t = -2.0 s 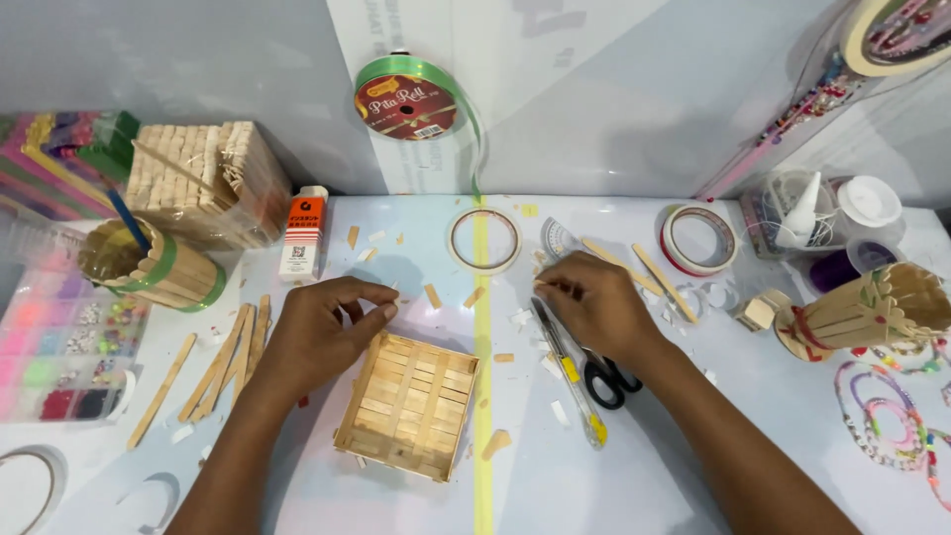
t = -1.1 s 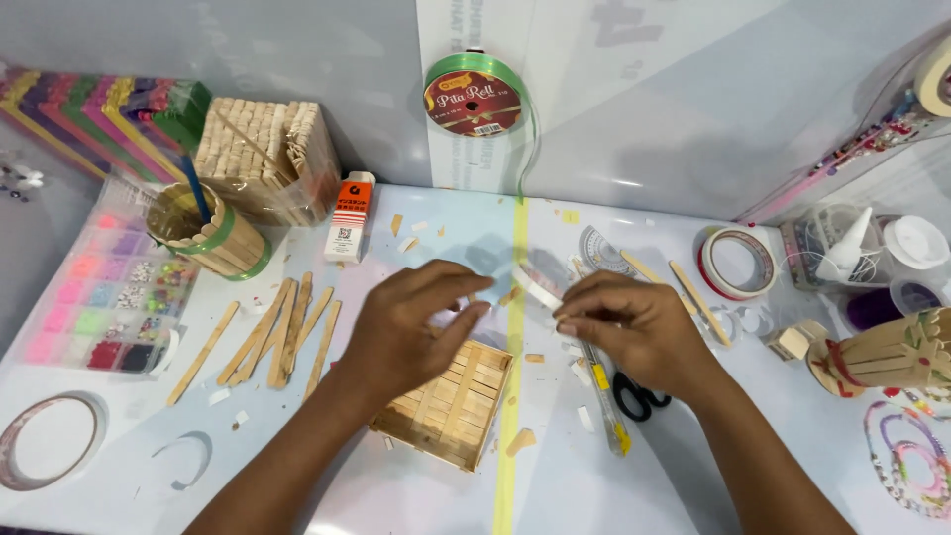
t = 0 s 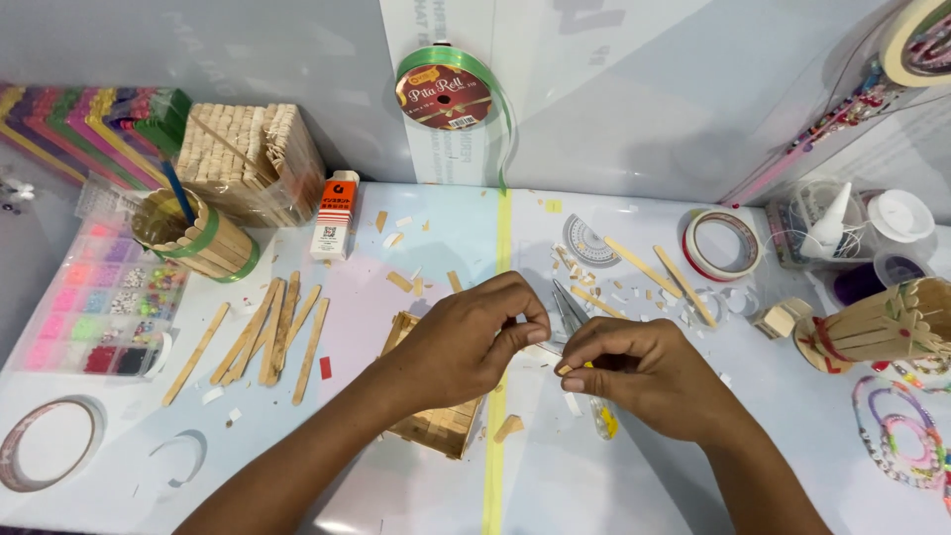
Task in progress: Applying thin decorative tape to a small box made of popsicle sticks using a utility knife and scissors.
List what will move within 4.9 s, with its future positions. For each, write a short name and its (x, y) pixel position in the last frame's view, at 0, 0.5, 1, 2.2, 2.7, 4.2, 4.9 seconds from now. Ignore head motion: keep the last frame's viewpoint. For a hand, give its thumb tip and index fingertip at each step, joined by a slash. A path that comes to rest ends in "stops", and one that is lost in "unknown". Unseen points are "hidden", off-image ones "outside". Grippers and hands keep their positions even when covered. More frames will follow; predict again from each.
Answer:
thin white tape roll: (547, 354) (568, 348) (556, 337) (539, 353) (537, 331) (541, 334) (553, 321)
small cut piece of popsicle stick: (565, 369) (586, 353) (595, 352) hidden (602, 304) (557, 362) (606, 346)
left hand: (536, 330)/(536, 337) (531, 530)/(530, 524) (523, 337)/(534, 288) (521, 330)/(526, 324) (513, 319)/(527, 301) (515, 321)/(519, 324) (505, 302)/(514, 314)
right hand: (566, 385)/(559, 374) (597, 359)/(590, 354) (592, 367)/(585, 359) (559, 315)/(552, 313) (598, 322)/(595, 316) (550, 377)/(549, 364) (594, 359)/(597, 351)

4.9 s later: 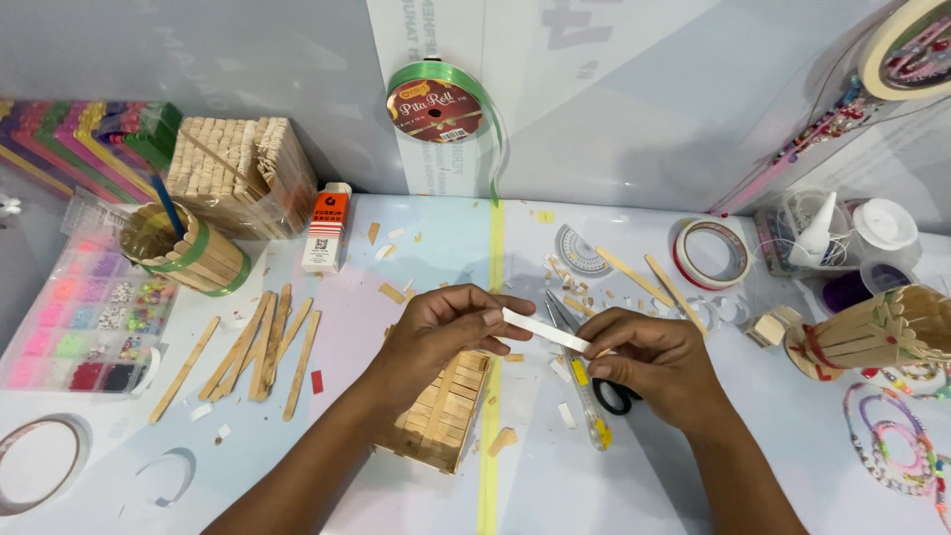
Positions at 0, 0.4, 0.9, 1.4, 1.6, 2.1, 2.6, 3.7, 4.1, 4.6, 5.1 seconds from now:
small cut piece of popsicle stick: (599, 355) (590, 334) (573, 336) (567, 329) (565, 328) (559, 322) (557, 326) (541, 335) stops
left hand: (497, 313)/(506, 325) (516, 325)/(520, 332) (518, 326)/(525, 331) (516, 324)/(525, 331) (516, 319)/(525, 328) (514, 316)/(525, 323) (517, 322)/(526, 323) (530, 337)/(538, 334) stops
right hand: (587, 369)/(589, 361) (581, 346)/(583, 332) (568, 355)/(585, 355) (580, 333)/(573, 321) (577, 334)/(570, 322) (569, 336)/(560, 312) (567, 333)/(558, 319) (553, 344)/(546, 327) (551, 345)/(546, 330) stops

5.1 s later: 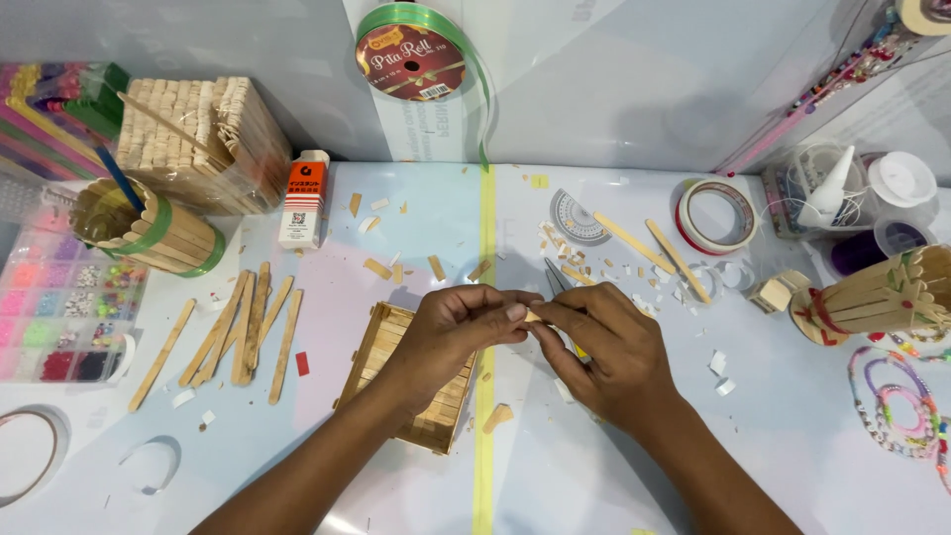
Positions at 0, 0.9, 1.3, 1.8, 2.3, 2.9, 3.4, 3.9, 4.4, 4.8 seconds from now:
thin white tape roll: hidden hidden (551, 325) (570, 344) (570, 342) (582, 325) (579, 324) (575, 324) (574, 325) (566, 329)
small cut piece of popsicle stick: (532, 315) (533, 320) (535, 321) (534, 334) (533, 337) (533, 329) (531, 327) (525, 325) (525, 330) (525, 336)
left hand: (524, 309)/(532, 317) (527, 321)/(527, 323) (519, 318)/(521, 323) (518, 337)/(514, 338) (520, 338)/(512, 338) (516, 330)/(509, 331) (515, 325)/(512, 329) (520, 325)/(499, 336) (513, 317)/(522, 310) (526, 331)/(525, 347)
right hand: (538, 320)/(531, 310) (532, 323)/(527, 313) (543, 327)/(537, 304) (553, 335)/(546, 320) (552, 337)/(550, 324) (550, 333)/(554, 327) (547, 331)/(558, 323) (543, 331)/(553, 323) (544, 334)/(553, 325) (537, 337)/(550, 331)

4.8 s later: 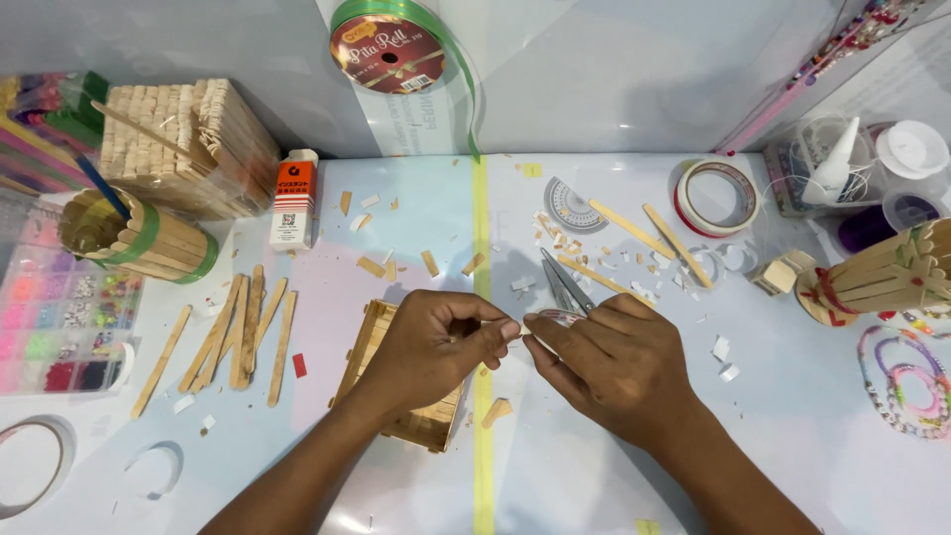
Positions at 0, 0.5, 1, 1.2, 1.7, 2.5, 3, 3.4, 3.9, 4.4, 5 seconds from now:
thin white tape roll: (556, 322) (541, 331) (545, 309) (531, 280) (516, 282) (511, 273) (530, 284) (536, 290) stops
small cut piece of popsicle stick: (516, 330) (512, 319) (509, 305) (504, 299) (501, 300) (500, 292) (511, 308) (516, 315) stops
black-handled scissors: (569, 287) (569, 287) (569, 287) (569, 287) (573, 326) (561, 401) (544, 380) (537, 366) (541, 366) stops
left hand: (516, 325)/(517, 341) (503, 316)/(508, 326) (504, 309)/(514, 319) (498, 302)/(506, 309) (493, 302)/(499, 308) (489, 297)/(495, 303) (502, 311)/(504, 318) (509, 316)/(510, 324) stops
right hand: (527, 331)/(539, 324) (539, 337)/(531, 311) (550, 312)/(541, 278) (607, 302)/(605, 264) (608, 359)/(614, 332) (608, 444)/(582, 405) (572, 417)/(552, 380) (564, 403)/(546, 369) stops

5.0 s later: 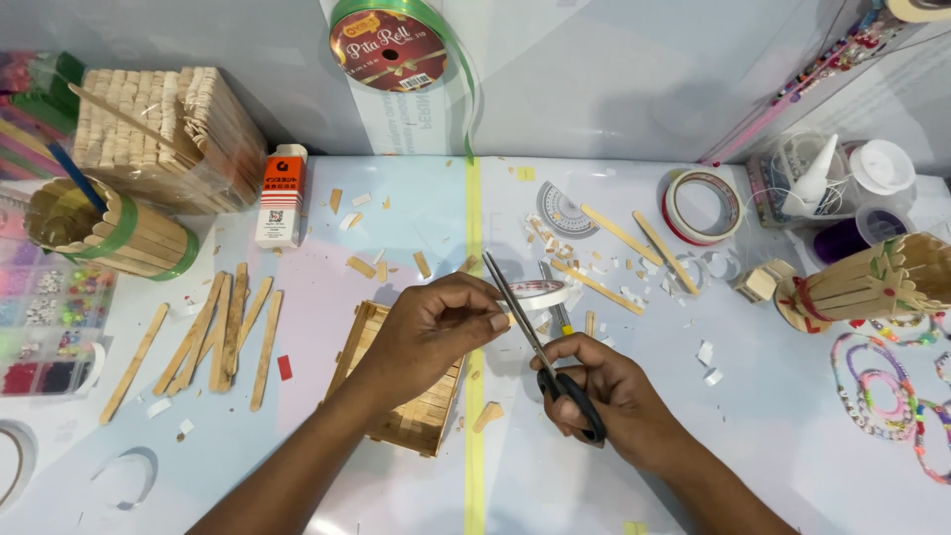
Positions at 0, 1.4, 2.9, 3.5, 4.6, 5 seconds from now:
thin white tape roll: (536, 294) (497, 227) stops
small cut piece of popsicle stick: (510, 320) (485, 294) (459, 272) (474, 280) stops
black-handled scissors: (548, 367) (613, 321) hidden (607, 347) stops
left hand: (505, 321)/(504, 326) (480, 298)/(483, 300) (452, 274)/(449, 243) (469, 290)/(472, 283) (470, 285)/(475, 276) (471, 287)/(463, 258)
right hand: (557, 406)/(538, 368) (609, 332)/(614, 301) (471, 267)/(471, 269) (492, 277)/(491, 288) (485, 295)/(483, 313) (489, 296)/(487, 309)

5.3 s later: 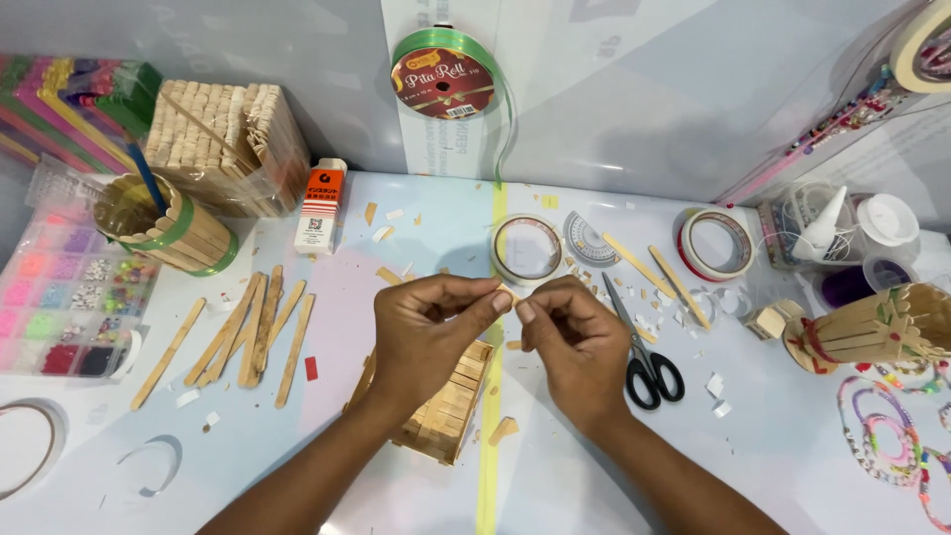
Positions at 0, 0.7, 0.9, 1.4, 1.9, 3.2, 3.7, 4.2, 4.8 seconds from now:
small cut piece of popsicle stick: (510, 294) (511, 303) (510, 304) (515, 307) (495, 305) (438, 235) (487, 290) (508, 318) (519, 342)
clear and yellow utility knife: (598, 422) (598, 422) (598, 422) (598, 422) (598, 422) (584, 366) (597, 340) (582, 343) (565, 359)
left hand: (502, 299)/(497, 281) (511, 308)/(512, 307) (508, 307)/(510, 305) (509, 310)/(514, 300) (484, 305)/(505, 289) (437, 241)/(445, 228) (488, 297)/(490, 288) (505, 318)/(506, 304) (514, 333)/(523, 329)
right hand: (522, 305)/(522, 319) (526, 308)/(524, 318) (524, 306)/(528, 322) (525, 310)/(529, 313) (507, 312)/(510, 305) (576, 351)/(592, 333) (585, 343)/(596, 338) (570, 345)/(557, 314) (542, 359)/(546, 354)

